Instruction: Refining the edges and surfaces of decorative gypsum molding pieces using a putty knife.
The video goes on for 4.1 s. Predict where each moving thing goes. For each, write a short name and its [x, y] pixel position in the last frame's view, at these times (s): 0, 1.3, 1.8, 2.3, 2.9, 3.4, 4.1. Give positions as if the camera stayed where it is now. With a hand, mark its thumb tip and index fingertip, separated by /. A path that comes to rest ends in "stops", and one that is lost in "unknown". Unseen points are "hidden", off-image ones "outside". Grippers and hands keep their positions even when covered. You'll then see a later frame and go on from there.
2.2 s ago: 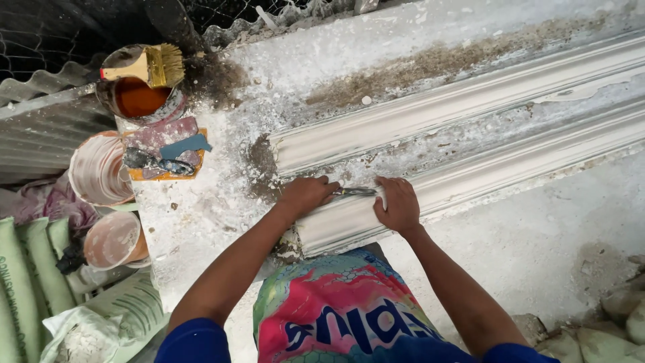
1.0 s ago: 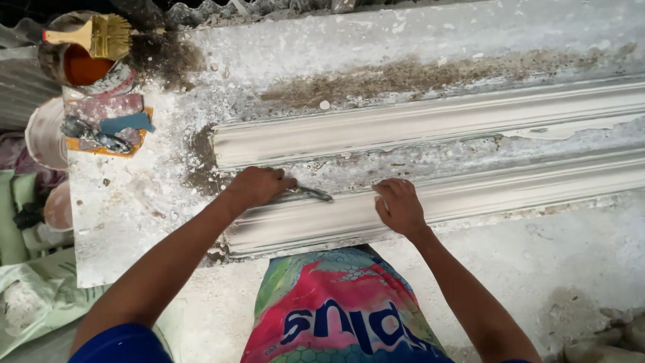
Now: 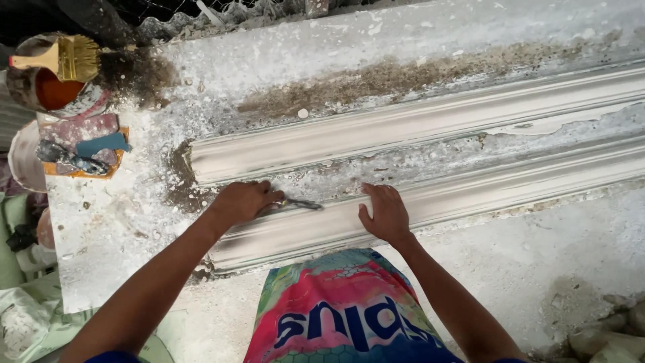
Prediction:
metal putty knife: [293, 203] [362, 191] [327, 199] [380, 188] [382, 187] [334, 198] [363, 193]
left hand: [275, 206]/[279, 197] [346, 193]/[352, 184] [307, 202]/[312, 193] [361, 190]/[365, 184] [363, 190]/[369, 181] [315, 202]/[320, 191] [345, 196]/[349, 188]
right hand: [364, 207]/[364, 186] [402, 196]/[400, 181] [406, 197]/[404, 179] [410, 195]/[405, 178] [412, 198]/[411, 176] [429, 194]/[430, 173] [431, 194]/[422, 182]

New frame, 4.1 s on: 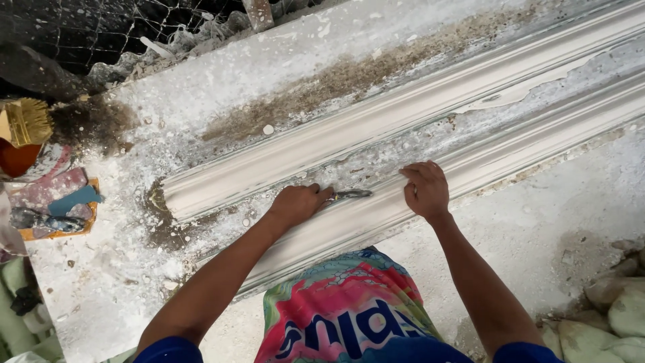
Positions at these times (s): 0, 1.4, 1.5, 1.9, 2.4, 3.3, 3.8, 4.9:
metal putty knife: [343, 195] [349, 193] [355, 189] [353, 192] [371, 185] [353, 191] [367, 187] [311, 211]
left hand: [325, 202]/[329, 192] [330, 200]/[336, 189] [337, 195]/[342, 186] [335, 198]/[340, 190] [352, 192]/[356, 184] [334, 198]/[339, 188] [347, 194]/[353, 185] [302, 231]/[297, 218]

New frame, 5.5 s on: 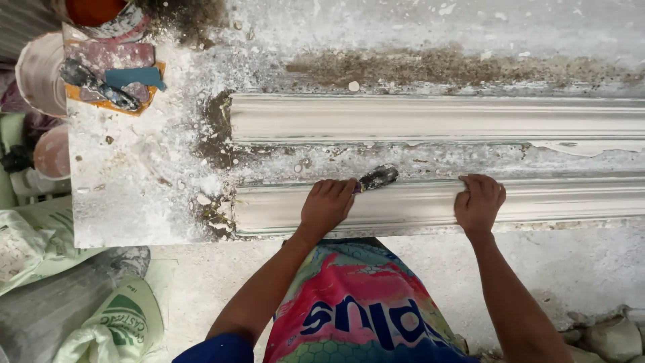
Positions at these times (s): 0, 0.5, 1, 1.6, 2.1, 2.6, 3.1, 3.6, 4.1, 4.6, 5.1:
metal putty knife: [371, 182] [372, 180] [354, 169] [444, 179] [463, 175] [442, 172] [429, 177] [469, 171] [486, 173] [471, 174] [482, 174]
left hand: [351, 193]/[354, 179] [354, 194]/[354, 179] [340, 188]/[337, 173] [427, 183]/[422, 175] [450, 175]/[445, 169] [428, 172]/[424, 165] [416, 175]/[411, 169] [455, 171]/[451, 165] [470, 173]/[470, 167] [456, 173]/[456, 167] [466, 172]/[466, 167]
right hand: [465, 191]/[461, 178] [461, 191]/[462, 176] [483, 195]/[486, 174] [528, 185]/[522, 171] [536, 187]/[530, 173] [536, 187]/[529, 173] [537, 188]/[531, 174] [533, 187]/[528, 173] [534, 189]/[528, 175] [535, 189]/[529, 173] [536, 189]/[540, 168]

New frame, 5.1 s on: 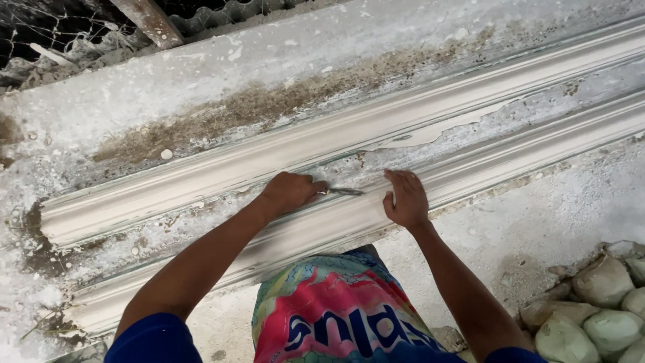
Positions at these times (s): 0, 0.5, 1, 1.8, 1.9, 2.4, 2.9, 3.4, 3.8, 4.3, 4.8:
metal putty knife: [337, 191] [370, 180] [365, 182] [430, 176] [426, 179] [410, 187] [433, 180] [448, 174] [480, 168] [455, 177] [468, 172]
left hand: [316, 195]/[322, 188] [350, 185]/[354, 179] [347, 185]/[351, 180] [414, 180]/[413, 173] [411, 184]/[409, 176] [395, 191]/[392, 184] [418, 183]/[414, 174] [433, 178]/[432, 170] [464, 171]/[463, 165] [434, 178]/[440, 172] [451, 176]/[450, 170]
right hand: [391, 192]/[385, 172] [391, 192]/[391, 170] [390, 190]/[400, 165] [458, 175]/[454, 163] [465, 174]/[459, 163] [481, 174]/[475, 169] [515, 164]/[507, 155] [520, 165]/[513, 155] [523, 168]/[523, 149] [532, 164]/[530, 148] [532, 164]/[531, 149]

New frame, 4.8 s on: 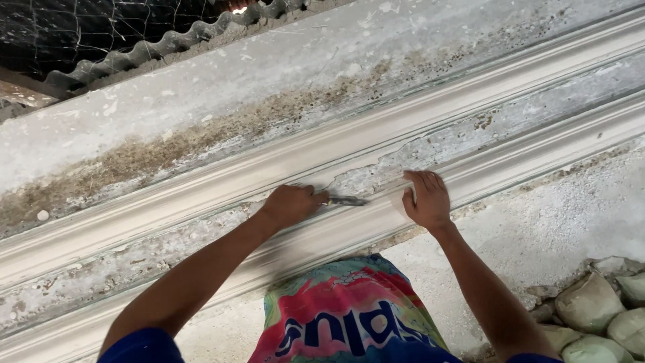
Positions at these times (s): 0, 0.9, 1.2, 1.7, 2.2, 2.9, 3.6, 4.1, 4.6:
metal putty knife: [340, 200] [319, 206] [373, 186] [359, 192] [375, 180] [389, 176] [379, 187] [363, 192] [370, 186]
left hand: [319, 206]/[325, 198] [300, 213]/[302, 205] [354, 192]/[358, 184] [338, 197]/[344, 188] [354, 187]/[359, 177] [367, 178]/[375, 171] [362, 196]/[361, 187] [344, 200]/[347, 189] [348, 191]/[353, 183]
right hand: [407, 189]/[404, 174] [409, 187]/[406, 171] [410, 186]/[406, 171] [416, 185]/[414, 167] [417, 183]/[415, 161] [413, 188]/[413, 166] [427, 186]/[420, 169] [430, 183]/[422, 168] [432, 185]/[424, 170]

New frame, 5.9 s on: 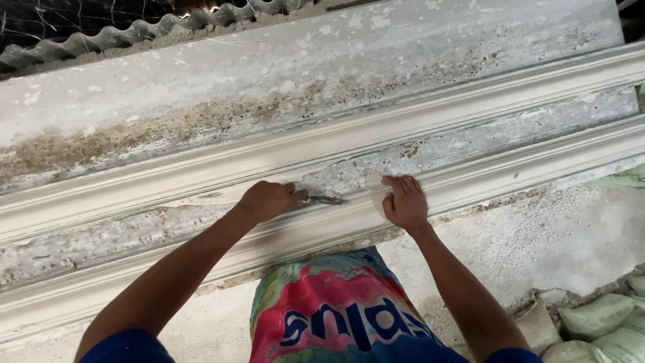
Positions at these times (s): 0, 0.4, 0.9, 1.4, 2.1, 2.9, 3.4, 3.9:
metal putty knife: [319, 200] [351, 189] [343, 189] [341, 189] [353, 187] [325, 190] [329, 191] [323, 192]
left hand: [294, 202]/[302, 193] [331, 191]/[338, 183] [319, 191]/[329, 183] [317, 190]/[328, 182] [328, 192]/[338, 181] [309, 208]/[307, 194] [312, 207]/[310, 193] [311, 208]/[306, 196]
right hand: [390, 193]/[382, 178] [390, 193]/[384, 177] [391, 193]/[385, 178] [392, 193]/[389, 172] [393, 191]/[393, 169] [391, 192]/[381, 181] [391, 191]/[384, 181] [400, 188]/[393, 182]

